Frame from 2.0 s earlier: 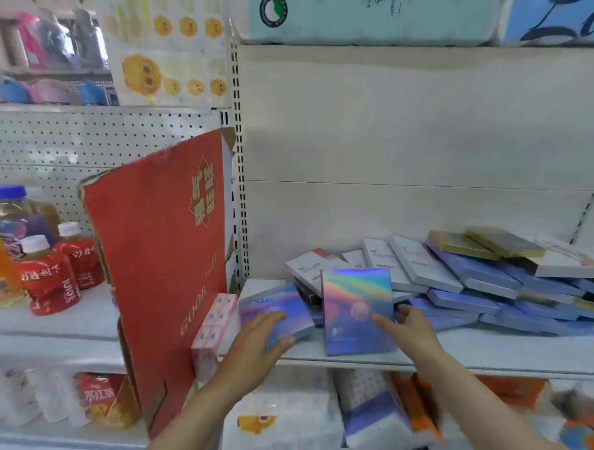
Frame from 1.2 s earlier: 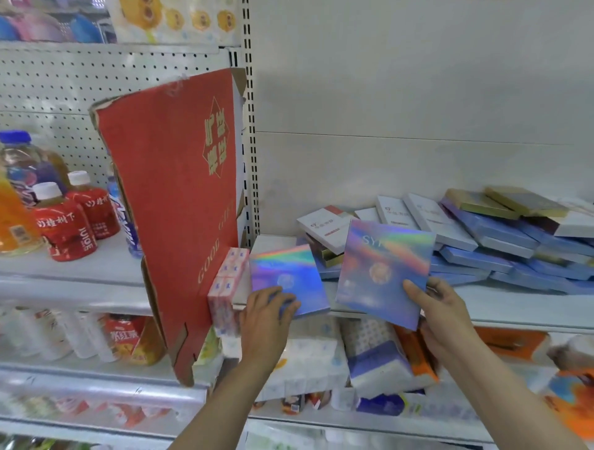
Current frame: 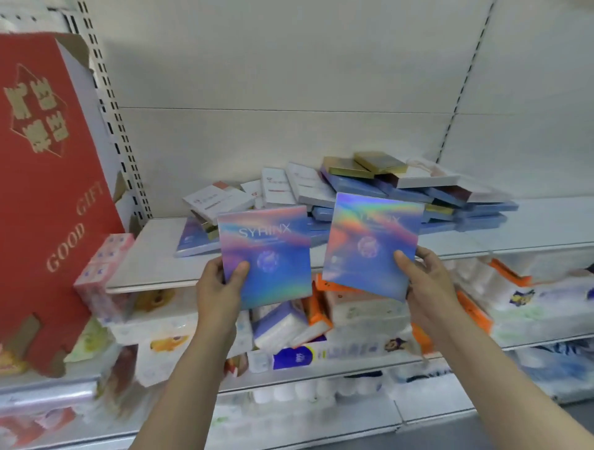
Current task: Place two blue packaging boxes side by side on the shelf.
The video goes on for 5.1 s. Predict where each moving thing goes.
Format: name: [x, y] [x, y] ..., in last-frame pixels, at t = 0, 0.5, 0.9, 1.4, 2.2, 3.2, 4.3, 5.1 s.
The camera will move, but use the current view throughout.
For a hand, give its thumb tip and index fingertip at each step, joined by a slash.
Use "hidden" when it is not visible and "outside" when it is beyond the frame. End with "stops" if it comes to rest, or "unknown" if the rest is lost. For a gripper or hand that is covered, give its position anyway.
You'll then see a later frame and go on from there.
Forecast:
blue holographic SYRINX box: [265, 256] [477, 238] [520, 196] [508, 182] [547, 176] [513, 180] [504, 181] [504, 182]
blue holographic SYRINX box: [372, 245] [577, 241] outside [556, 188] [551, 172] [567, 174] [557, 173] [587, 171]
left hand: [244, 263]/[238, 261] [449, 241]/[442, 238] [496, 199]/[490, 198] [488, 183]/[481, 184] [528, 181]/[519, 180] [511, 193]/[486, 175] [505, 194]/[477, 183] [540, 187]/[513, 174]
right hand: [396, 251]/[400, 246] outside outside [566, 193]/[568, 187] [522, 175]/[519, 175] [563, 173]/[548, 177] [541, 180]/[547, 176] [563, 166]/[567, 159]

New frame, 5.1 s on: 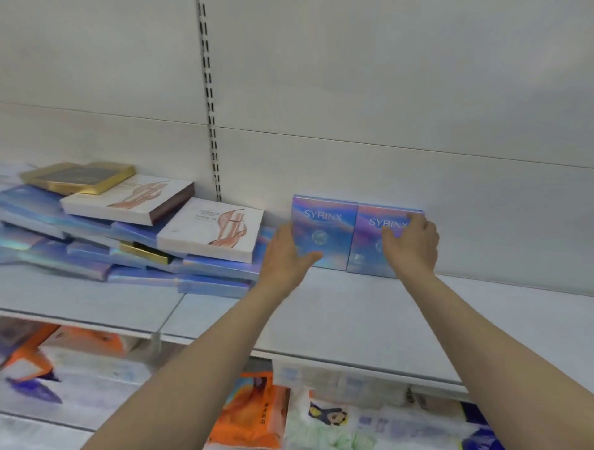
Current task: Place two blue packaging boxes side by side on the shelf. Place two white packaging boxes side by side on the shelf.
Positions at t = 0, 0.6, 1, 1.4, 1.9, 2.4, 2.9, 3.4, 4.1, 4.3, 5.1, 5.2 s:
left hand: [321, 252]/[295, 225] outside outside outside outside outside outside outside outside outside outside outside
right hand: [387, 227]/[410, 217] outside outside outside outside outside outside outside outside outside outside outside

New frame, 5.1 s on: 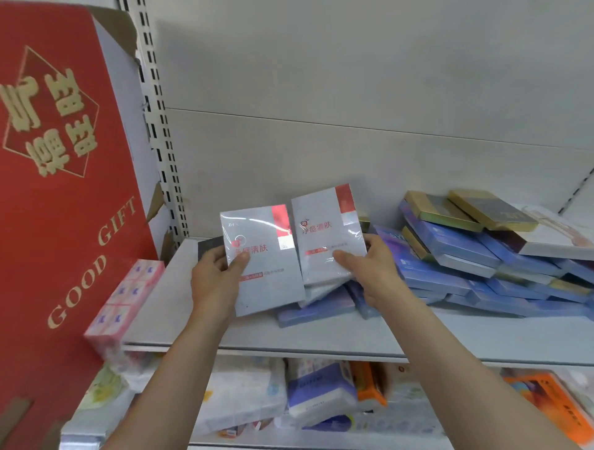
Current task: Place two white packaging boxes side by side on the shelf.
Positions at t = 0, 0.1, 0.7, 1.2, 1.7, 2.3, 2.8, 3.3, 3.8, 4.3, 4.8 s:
white box with red corner: [263, 259] [251, 256] [235, 259] [234, 266] [249, 263] outside outside outside outside outside outside
white box with red corner: [329, 234] [319, 221] [305, 210] [318, 220] [342, 228] outside outside outside outside outside outside
left hand: [246, 252]/[239, 248] [234, 249]/[227, 245] [218, 254]/[210, 251] [217, 259]/[207, 254] [232, 257]/[222, 249] [520, 301]/[503, 285] outside outside outside outside outside
right hand: [332, 254]/[349, 241] [321, 241]/[338, 230] [316, 230]/[331, 216] [325, 240]/[340, 227] [349, 251]/[364, 236] outside outside outside outside outside outside

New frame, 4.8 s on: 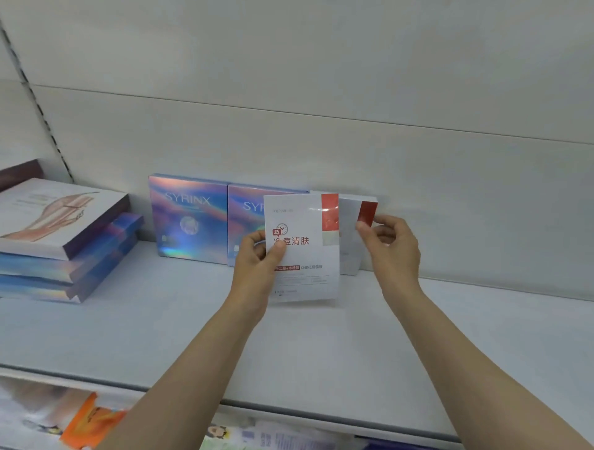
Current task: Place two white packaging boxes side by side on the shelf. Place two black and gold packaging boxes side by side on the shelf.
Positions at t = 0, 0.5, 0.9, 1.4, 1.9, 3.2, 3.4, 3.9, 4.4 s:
white box with red corner: [302, 247] [313, 244] [294, 244] [325, 239] [337, 239] [328, 235] stops
white box with red corner: [348, 234] [355, 230] [343, 231] [369, 211] [369, 211] hidden hidden hidden hidden
left hand: [282, 238]/[273, 233] [295, 236]/[286, 230] [276, 235]/[268, 230] [305, 230]/[296, 221] [282, 259]/[285, 217] [180, 251]/[172, 201] outside outside outside
right hand: [360, 223]/[376, 214] [362, 219]/[375, 218] [355, 223]/[366, 227] [343, 240]/[346, 235] [356, 244]/[365, 241] [265, 203]/[277, 171] [75, 210]/[82, 164] outside outside

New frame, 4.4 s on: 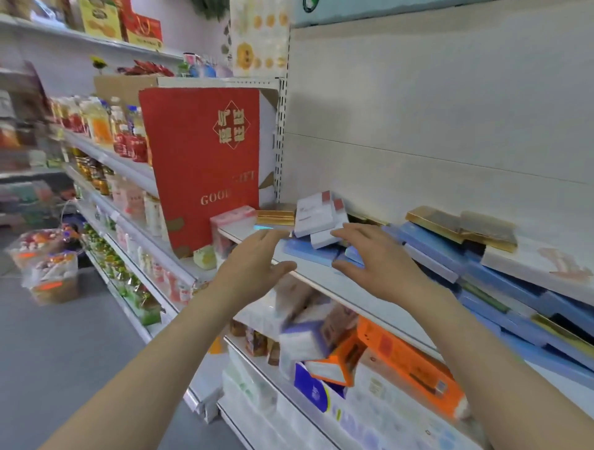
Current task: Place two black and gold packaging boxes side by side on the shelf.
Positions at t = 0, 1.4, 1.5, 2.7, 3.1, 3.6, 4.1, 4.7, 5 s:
white box with red corner: [314, 213] [317, 217] [304, 220] [456, 315] outside outside outside outside outside
white box with red corner: [332, 225] [332, 225] [324, 225] [547, 335] outside hidden outside outside outside
left hand: [295, 261]/[290, 229] [291, 207]/[290, 203] [283, 209]/[281, 205] [403, 292]/[408, 274] outside outside outside outside outside
right hand: [335, 259]/[334, 228] [320, 203]/[331, 205] [327, 209]/[346, 205] [581, 357]/outside outside unknown

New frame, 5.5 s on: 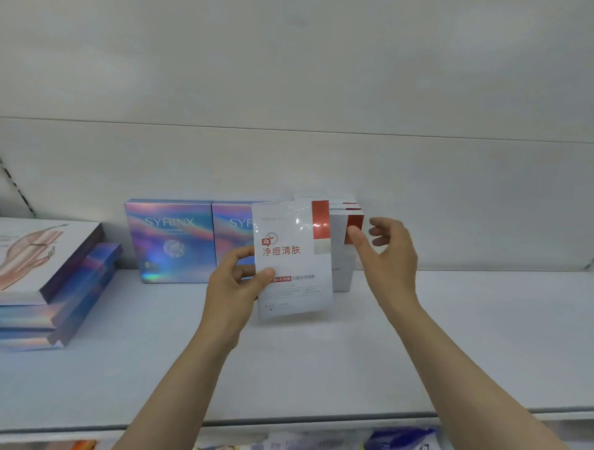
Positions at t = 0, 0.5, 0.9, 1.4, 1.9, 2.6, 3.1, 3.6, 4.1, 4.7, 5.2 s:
white box with red corner: [292, 259] [339, 249] [333, 260] [341, 258] [332, 251] [332, 251] hidden hidden hidden hidden hidden
left hand: [271, 267]/[261, 251] [263, 246]/[256, 208] [257, 251]/[256, 206] [260, 250]/[255, 206] [223, 260]/[203, 216] outside unknown
right hand: [352, 230]/[370, 221] [360, 253]/[363, 246] [347, 257]/[364, 242] [329, 259]/[351, 247] [355, 201]/[387, 182] outside outside outside outside outside outside

